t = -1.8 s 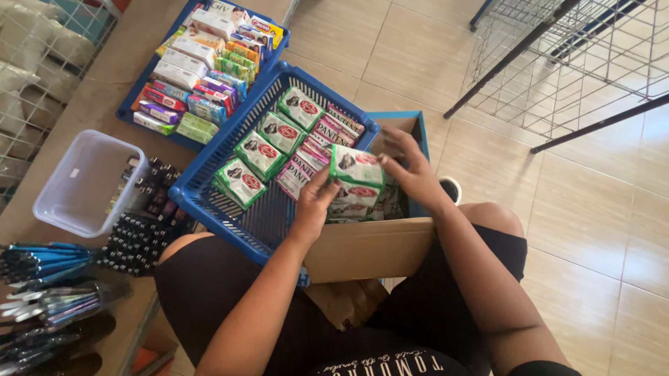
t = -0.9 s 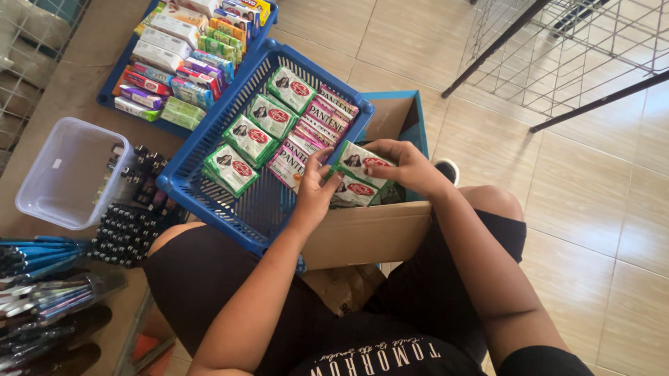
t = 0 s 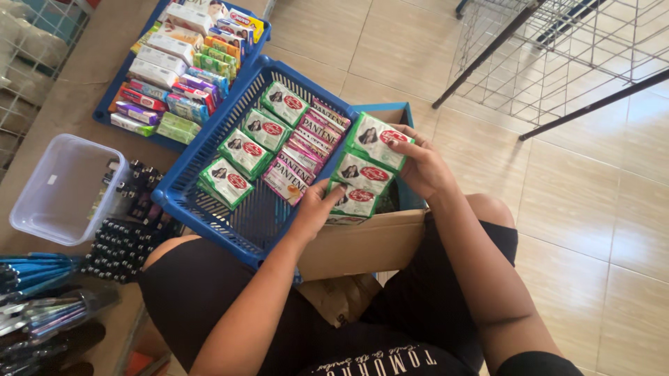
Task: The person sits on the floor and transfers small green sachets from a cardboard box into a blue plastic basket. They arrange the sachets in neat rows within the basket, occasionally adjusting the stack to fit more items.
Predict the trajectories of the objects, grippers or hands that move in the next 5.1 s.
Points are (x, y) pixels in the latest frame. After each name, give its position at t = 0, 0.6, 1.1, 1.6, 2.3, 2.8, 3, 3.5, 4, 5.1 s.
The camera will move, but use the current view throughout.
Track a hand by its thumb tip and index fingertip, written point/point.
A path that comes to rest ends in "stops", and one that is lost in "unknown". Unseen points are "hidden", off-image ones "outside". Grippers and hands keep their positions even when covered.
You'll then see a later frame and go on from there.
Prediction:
strip of green sachets: (369, 162) (350, 180) (350, 171) (370, 162) (350, 181) (344, 177) (357, 163) (365, 149) (340, 168) (355, 182)
left hand: (342, 190)/(346, 187) (330, 185)/(336, 176) (329, 181)/(336, 170) (349, 199)/(347, 184) (323, 179)/(334, 174) (335, 184)/(332, 172) (331, 181)/(334, 166) (339, 187)/(338, 183) (326, 178)/(326, 165) (335, 177)/(323, 163)
right hand: (393, 143)/(384, 129) (364, 174)/(354, 159) (363, 161)/(360, 135) (387, 158)/(379, 133) (356, 174)/(351, 156) (355, 186)/(352, 162) (370, 163)/(366, 145) (384, 153)/(375, 130) (351, 176)/(355, 145) (354, 184)/(348, 167)

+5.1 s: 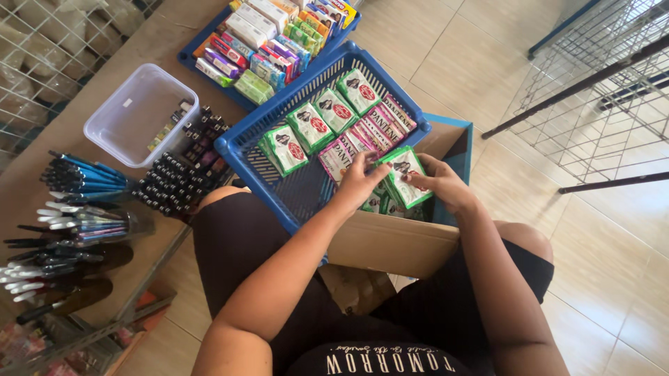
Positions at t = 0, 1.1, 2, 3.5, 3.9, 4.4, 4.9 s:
strip of green sachets: (406, 176) (370, 175) (257, 162) (249, 168) (260, 162) stops
left hand: (388, 166)/(378, 152) (241, 121)/(222, 120) (246, 125)/(228, 136) (255, 134)/(233, 141) (257, 136)/(236, 143) stops
right hand: (407, 177)/(403, 160) (378, 175)/(375, 154) (263, 165)/(267, 140) (253, 191)/(249, 160) (262, 172)/(252, 155) (307, 140)/(307, 132) (289, 161)/(308, 156)

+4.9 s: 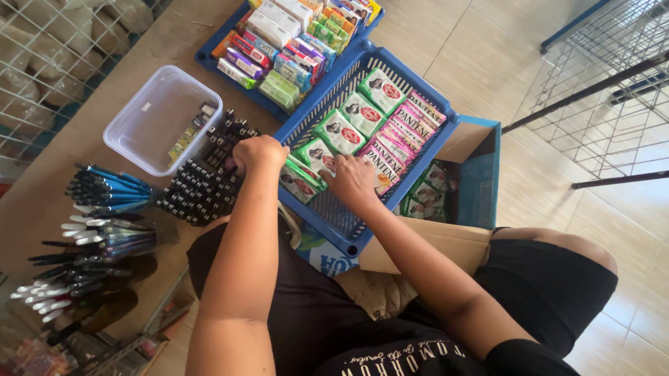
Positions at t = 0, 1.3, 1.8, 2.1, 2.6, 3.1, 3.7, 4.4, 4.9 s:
folded stack of green sachets: (340, 134) (340, 134) (330, 129) (326, 135) (321, 137) (320, 148) (320, 148) (320, 148) (325, 150)
folded stack of green sachets: (362, 114) (362, 114) (362, 114) (362, 114) (362, 114) (345, 116) (356, 114) stops
left hand: (287, 149)/(263, 156) (305, 145)/(262, 159) (304, 150)/(266, 159) stops
right hand: (320, 174)/(338, 167) (328, 193)/(311, 153) (342, 144)/(345, 123) (330, 150)/(346, 126) (323, 156)/(340, 126) (339, 137)/(350, 115) (357, 128)/(366, 100) (323, 164)/(338, 134) (329, 159)/(333, 132)

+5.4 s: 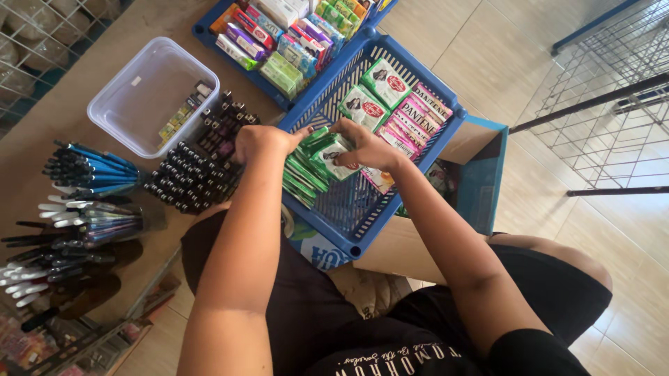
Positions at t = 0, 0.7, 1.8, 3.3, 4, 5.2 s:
blue plastic basket with sachets: (366, 139) (372, 142) (378, 172) (377, 162) stops
folded stack of green sachets: (333, 154) (342, 123) (330, 181) (342, 177) (338, 182) (338, 182)
folded stack of green sachets: (363, 109) (363, 109) (363, 109) (359, 132) (357, 163) (349, 163)
folded stack of green sachets: (386, 82) (386, 82) (386, 82) (386, 82) (386, 82) (367, 131)
left hand: (312, 134)/(263, 156) (310, 154)/(276, 149) (318, 143)/(290, 144) (337, 166)/(333, 157) (352, 147)/(353, 136) (347, 133)/(351, 124)
right hand: (337, 165)/(330, 137) (342, 141)/(349, 99) (321, 194)/(334, 156) (354, 153)/(372, 115) (359, 176)/(356, 152) (364, 131)/(363, 126)

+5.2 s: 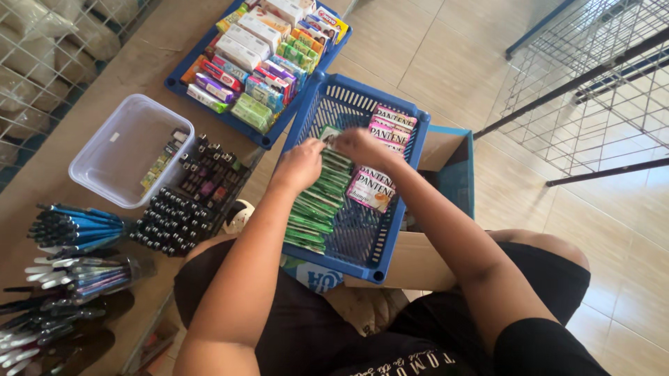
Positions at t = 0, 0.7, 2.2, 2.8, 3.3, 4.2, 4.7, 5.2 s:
folded stack of green sachets: (334, 149) (329, 158) (326, 168) (347, 153) stops
long strip of green sachets: hidden hidden hidden hidden hidden (405, 192) (406, 191) (484, 197)
left hand: (320, 154)/(323, 145) (321, 151)/(316, 130) (321, 145)/(319, 139) (328, 145)/(320, 136) (324, 156)/(318, 136) (328, 165)/(326, 140) (332, 165)/(325, 135) (337, 172)/(324, 141)
right hand: (337, 149)/(336, 145) (327, 167)/(331, 139) (311, 194)/(332, 149) (388, 206)/(401, 164) (419, 189)/(426, 151) (406, 206)/(419, 166) (422, 199)/(418, 186) (501, 187)/(498, 181)

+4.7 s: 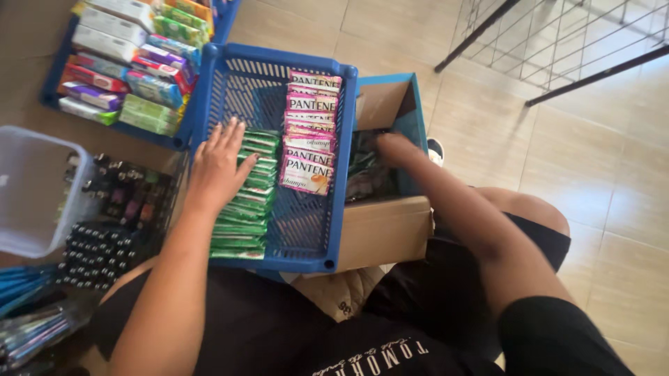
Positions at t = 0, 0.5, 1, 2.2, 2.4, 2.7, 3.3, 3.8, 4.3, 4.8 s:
long strip of green sachets: (366, 155) (428, 155) (410, 131) (416, 130) (415, 132) (394, 148) (334, 205) (325, 190) (335, 185) (336, 195)
left hand: (257, 155)/(240, 122) (268, 160)/(244, 128) (271, 163)/(250, 133) (262, 178)/(240, 149) (263, 179)/(240, 149) (278, 184)/(262, 153) (319, 206)/(311, 199) (308, 193)/(303, 187) (315, 199)/(299, 174) (325, 207)/(324, 196)
right hand: (384, 160)/(377, 147) (442, 141)/(439, 134) (447, 111)/(443, 104) (454, 108)/(450, 102) (451, 111)/(446, 104) (429, 126)/(423, 118) (347, 169)/(343, 164) (352, 181)/(348, 159) (357, 167)/(356, 166) (349, 163)/(345, 151)

